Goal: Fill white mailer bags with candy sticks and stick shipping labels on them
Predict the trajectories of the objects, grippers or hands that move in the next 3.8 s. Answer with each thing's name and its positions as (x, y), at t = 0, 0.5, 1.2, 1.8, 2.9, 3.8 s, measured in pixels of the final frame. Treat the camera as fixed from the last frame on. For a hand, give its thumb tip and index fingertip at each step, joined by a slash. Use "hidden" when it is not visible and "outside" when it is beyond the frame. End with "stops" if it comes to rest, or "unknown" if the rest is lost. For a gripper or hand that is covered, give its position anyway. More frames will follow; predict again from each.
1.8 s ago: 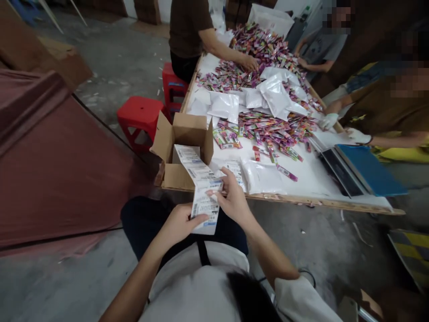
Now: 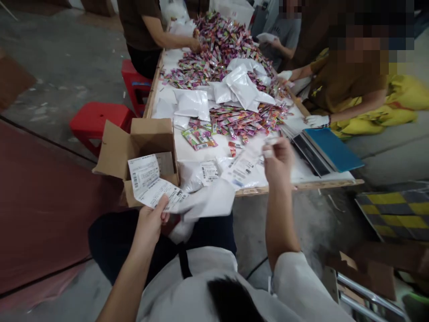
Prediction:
strip of shipping labels: (154, 186) (150, 191) (151, 195) (159, 193) (159, 197) (163, 196)
white shipping label: (243, 165) (236, 172) (208, 169) hidden hidden hidden
white mailer bag: (192, 103) (192, 103) (191, 103) (213, 165) (214, 162) (214, 162)
left hand: (171, 196)/(162, 209) (162, 201)/(159, 198) (161, 194)/(162, 200) (171, 199)/(173, 203) (169, 196)/(158, 216) (170, 192)/(172, 204)
right hand: (273, 144)/(275, 150) (230, 163)/(236, 153) (197, 111)/(193, 102) (226, 187)/(220, 177) (231, 156)/(242, 152) unknown

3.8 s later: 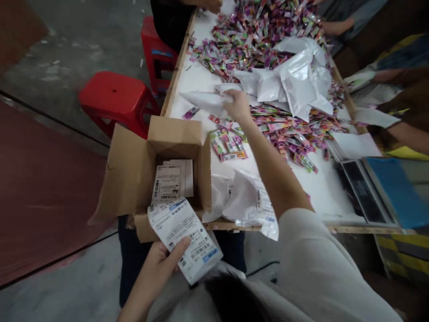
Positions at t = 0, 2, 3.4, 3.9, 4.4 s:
strip of shipping labels: (182, 237) (171, 230) hidden hidden hidden
white mailer bag: (229, 89) (229, 89) (233, 96) (270, 35) (246, 143)
white mailer bag: (268, 86) (268, 86) (260, 88) outside (248, 117)
white mailer bag: (298, 84) (298, 84) (293, 87) outside (296, 113)
left hand: (192, 238)/(192, 247) (183, 234)/(180, 242) unknown

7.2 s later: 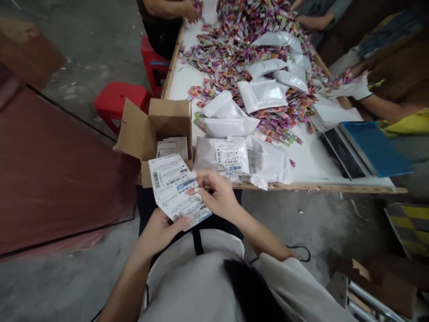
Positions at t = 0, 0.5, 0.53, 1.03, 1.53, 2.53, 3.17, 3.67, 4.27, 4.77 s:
strip of shipping labels: (176, 188) (151, 133) (143, 132) (147, 150) (153, 155) (163, 166) (181, 175) (170, 172) (167, 173) (168, 177)
white shipping label: (189, 206) (186, 166) (200, 165) (321, 158) (266, 157) hidden hidden hidden hidden hidden
white mailer bag: (231, 127) (231, 127) (231, 127) (231, 127) (231, 127) (257, 152) (240, 150) stops
left hand: (189, 208)/(190, 201) (161, 140)/(161, 138) (158, 139)/(158, 138) (158, 157)/(153, 151) (163, 164)/(159, 158) (174, 168)/(169, 166) (191, 194)/(194, 193) (178, 172)/(179, 174) (175, 179)/(175, 174) (175, 180)/(175, 175)
right hand: (193, 188)/(190, 176) (201, 158)/(191, 154) unknown

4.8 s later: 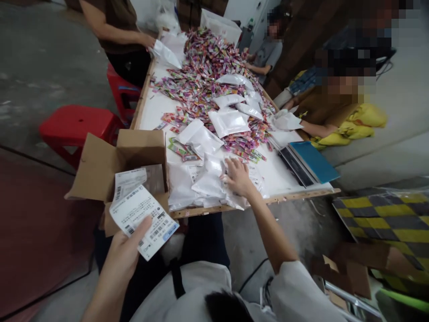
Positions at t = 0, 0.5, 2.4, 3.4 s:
white mailer bag: (200, 138) (193, 131) (196, 173) (208, 174)
white mailer bag: (229, 122) (229, 122) (229, 122) (244, 102)
left hand: (151, 219)/(150, 213) (154, 214)/(150, 216) (151, 214)/(154, 212) (148, 219)/(146, 222)
right hand: (222, 170)/(224, 158) (191, 129)/(197, 133) (194, 158)/(194, 145) (257, 108)/(257, 103)

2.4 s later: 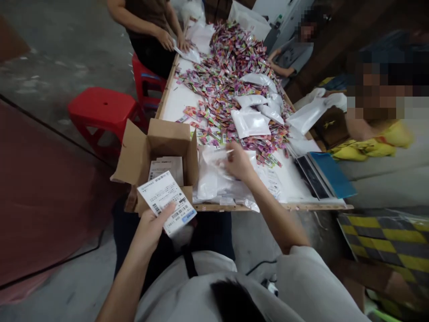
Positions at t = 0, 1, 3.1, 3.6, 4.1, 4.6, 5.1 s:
strip of shipping labels: (166, 201) (165, 205) (163, 202) (167, 188) stops
white mailer bag: (221, 170) (231, 172) (231, 172) (231, 172) (231, 172) (232, 168) (228, 162)
white mailer bag: (251, 123) (272, 104) (273, 177) (281, 190) (281, 190) (281, 188) (284, 177)
left hand: (178, 203)/(177, 202) (176, 208)/(171, 210) (169, 211)/(161, 201) (238, 205)/(244, 179) (220, 197)/(238, 169) (221, 193)/(237, 168) (221, 188)/(234, 164)
right hand: (221, 155)/(222, 142) (285, 112)/(285, 107) (266, 166)/(277, 161) (262, 185)/(271, 166) (249, 198)/(257, 175) (252, 191)/(255, 167) (251, 193)/(253, 169)

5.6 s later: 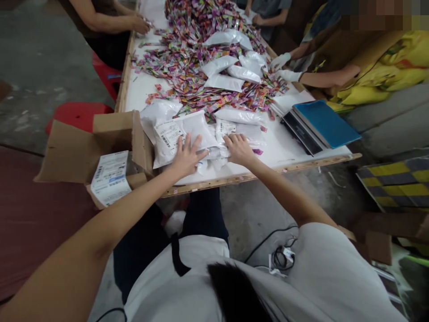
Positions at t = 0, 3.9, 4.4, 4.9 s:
white mailer bag: (239, 116) hidden (201, 167) (202, 164)
white mailer bag: (160, 113) (160, 113) (160, 113) (157, 96)

